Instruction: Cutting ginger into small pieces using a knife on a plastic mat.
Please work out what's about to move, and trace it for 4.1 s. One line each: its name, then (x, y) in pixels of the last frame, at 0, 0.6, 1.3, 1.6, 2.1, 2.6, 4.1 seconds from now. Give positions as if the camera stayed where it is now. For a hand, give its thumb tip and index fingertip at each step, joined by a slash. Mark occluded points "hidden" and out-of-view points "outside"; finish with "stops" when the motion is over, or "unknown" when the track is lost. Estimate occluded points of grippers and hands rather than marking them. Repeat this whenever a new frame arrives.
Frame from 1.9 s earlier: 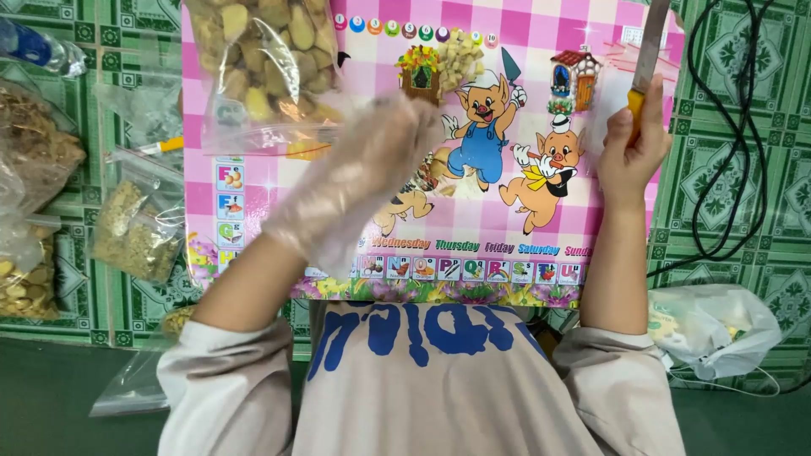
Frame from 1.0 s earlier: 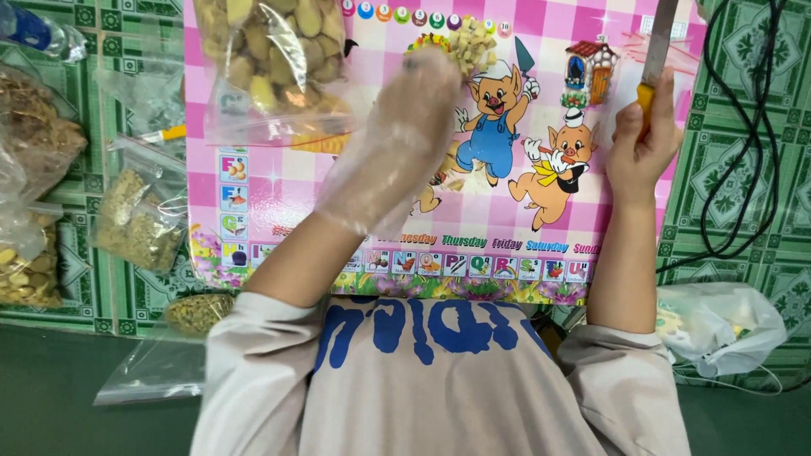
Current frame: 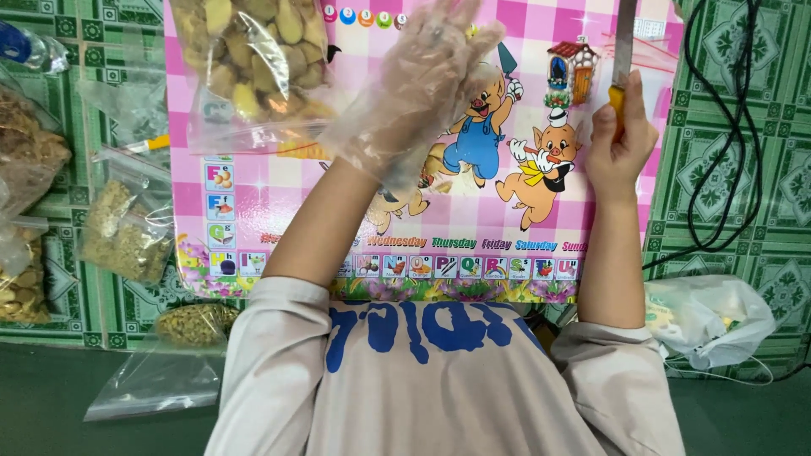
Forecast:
knife with yellow handle: (621, 70) (615, 71) (602, 74) (587, 77) (592, 79) (588, 87) (576, 87)
left hand: (494, 74)/(498, 29) (421, 22)/outside (515, 68)/(512, 51) (505, 53)/(494, 48) (417, 12)/outside (291, 141)/(294, 142) (250, 113)/(254, 83)
right hand: (608, 106)/(633, 72) (604, 107)/(627, 74) (593, 111)/(613, 82) (578, 112)/(601, 81) (583, 114)/(606, 84) (584, 122)/(597, 87) (576, 119)/(591, 88)

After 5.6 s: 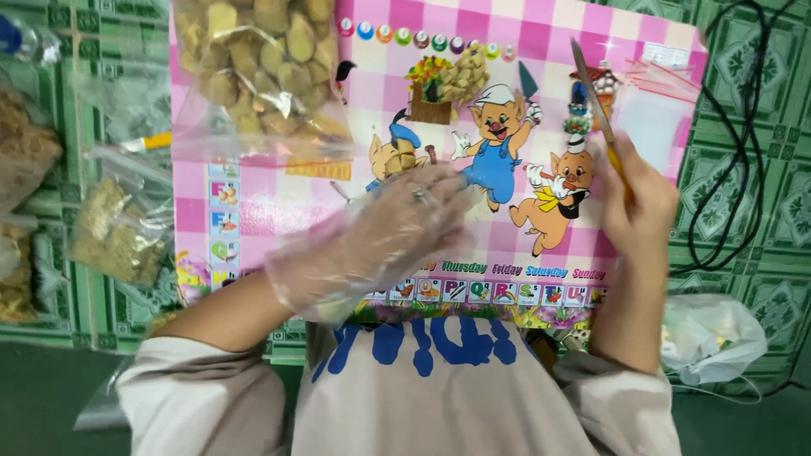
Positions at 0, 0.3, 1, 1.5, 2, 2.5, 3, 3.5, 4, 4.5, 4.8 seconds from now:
knife with yellow handle: (604, 127) (515, 234) (501, 233) (495, 235) (493, 233) (490, 233) (503, 234) (511, 242) (531, 251) (499, 243) (483, 240)
small ginger slice: hidden (437, 200) hidden hidden hidden hidden hidden hidden hidden (455, 200) (455, 200)
left hand: (462, 240)/(472, 193) (430, 249)/(437, 194) (449, 247)/(453, 187) (449, 246)/(451, 195) (449, 230)/(458, 181) (460, 206)/(458, 199) (474, 222)/(473, 209) (477, 223)/(482, 198) (467, 217)/(472, 201) (450, 234)/(434, 170) (448, 244)/(446, 178)
right hand: (609, 173)/(617, 138) (566, 255)/(542, 240) (543, 257)/(515, 238) (525, 267)/(505, 242) (522, 263)/(505, 238) (525, 262)/(500, 237) (552, 265)/(518, 241) (573, 284)/(535, 243) (600, 295)/(562, 252) (548, 298)/(536, 284) (516, 282)/(499, 246)

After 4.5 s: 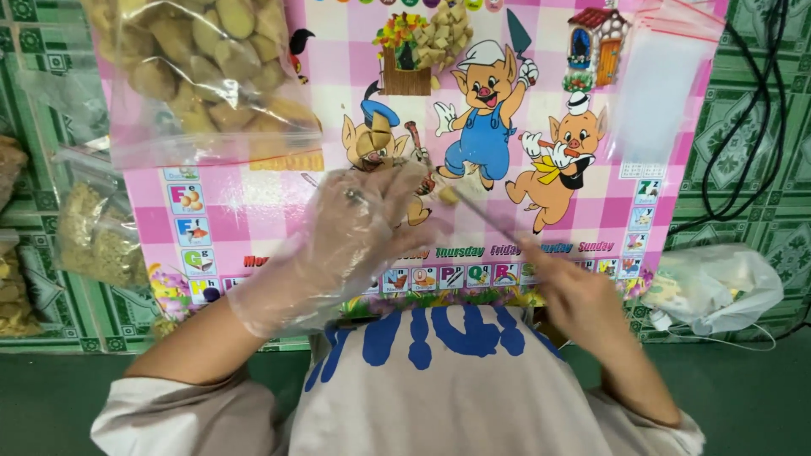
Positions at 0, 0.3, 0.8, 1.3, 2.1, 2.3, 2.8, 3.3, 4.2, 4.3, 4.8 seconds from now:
knife with yellow handle: (499, 228) (482, 228) (481, 228) (480, 229) (494, 235) (494, 234) (486, 224) (502, 231) (489, 221) stops
left hand: (443, 236)/(421, 163) (442, 244)/(436, 172) (435, 240)/(435, 172) (466, 222)/(462, 191) (443, 222)/(452, 173) (451, 223)/(454, 174) (452, 216)/(453, 174) (454, 199)/(467, 186) (453, 220)/(463, 171) (451, 220)/(462, 173) (461, 215)/(452, 186)
right hand: (552, 287)/(540, 273) (518, 271)/(499, 234) (518, 266)/(494, 232) (512, 265)/(487, 235) (534, 275)/(511, 245) (530, 269)/(506, 238) (522, 264)/(499, 232) (557, 277)/(525, 241) (526, 262)/(506, 232) (527, 261)/(507, 231) (526, 258)/(500, 226)

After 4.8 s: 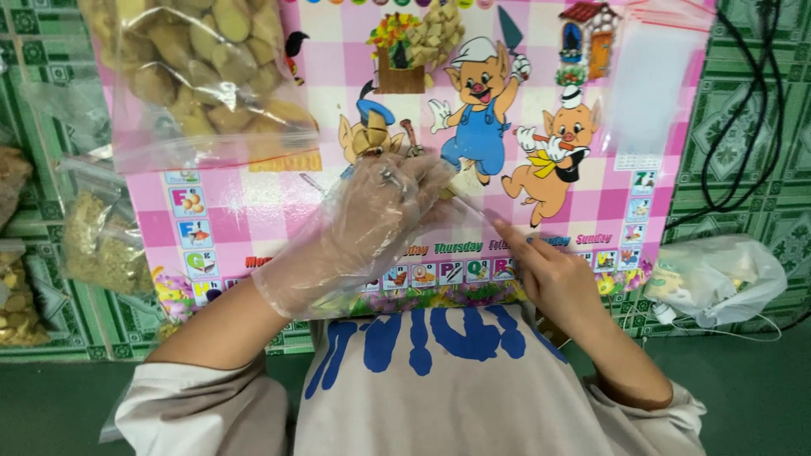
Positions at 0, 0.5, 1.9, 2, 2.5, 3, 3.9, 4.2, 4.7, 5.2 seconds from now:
knife with yellow handle: (482, 215) (539, 228) (683, 16) (685, 13) (688, 8) (686, 11) (683, 11) (682, 12) (677, 15) (676, 17)
left hand: (457, 210)/(447, 181) (463, 194)/(459, 189) (472, 61)/(470, 90) (479, 62)/(472, 98) (534, 132)/(526, 125) (501, 138)/(512, 102) (461, 114)/(498, 115) (505, 163)/(512, 127) (500, 170)/(509, 134) (497, 159)/(502, 134)
right hand: (525, 253)/(498, 221) (609, 272)/(570, 248) (655, 56)/(713, 11) (657, 54)/(715, 7) (658, 49)/(718, 2) (657, 48)/(716, 1) (654, 50)/(711, 5) (655, 51)/(711, 6) (648, 52)/(707, 7) (650, 53)/(704, 8)

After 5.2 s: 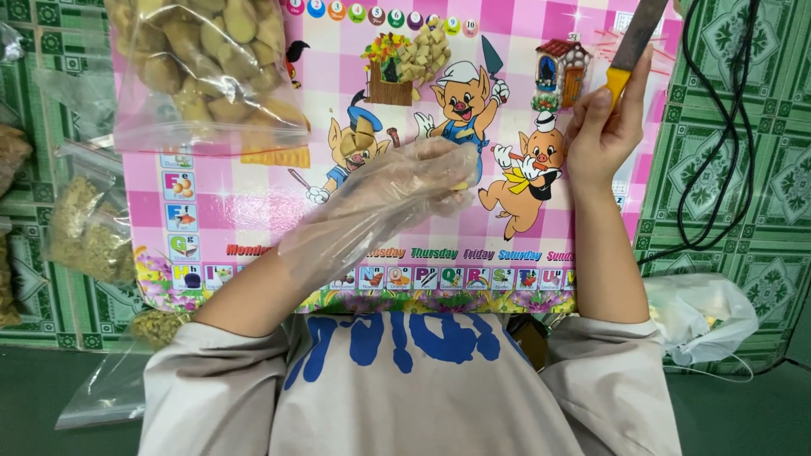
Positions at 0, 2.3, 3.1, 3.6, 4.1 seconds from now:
knife with yellow handle: (625, 60) (615, 64) (495, 220) (493, 223) (550, 208)
left hand: (457, 166)/(470, 150) (472, 163)/(465, 125) (444, 218)/(435, 163) (444, 222)/(434, 169) (460, 192)/(468, 155)
right hand: (604, 89)/(648, 54) (596, 94)/(636, 57) (518, 255)/(501, 224) (520, 260)/(500, 228) (575, 251)/(568, 211)

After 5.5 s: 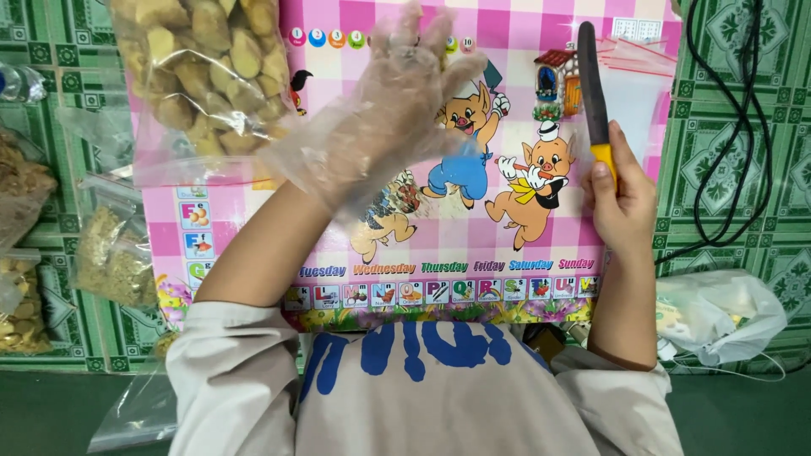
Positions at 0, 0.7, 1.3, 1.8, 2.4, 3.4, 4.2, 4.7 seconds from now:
knife with yellow handle: (598, 129) (589, 127) (585, 128) (584, 127) (580, 126) (583, 127) (585, 128) (565, 131)
ginger chunk: hidden hidden hidden (358, 138) hidden (320, 123) (320, 123) hidden
left hand: (466, 138)/(481, 47) (421, 163)/(403, 103) (365, 189)/(378, 155) (345, 116)/(362, 115) (401, 239)/(407, 227) (482, 67)/(441, 26) (442, 58)/(441, 50) (436, 140)/(420, 50)
right hand: (598, 166)/(612, 125) (592, 165)/(604, 125) (587, 166)/(598, 127) (589, 165)/(599, 125) (586, 164)/(595, 125) (588, 166)/(598, 127) (587, 166)/(599, 128) (576, 170)/(581, 133)

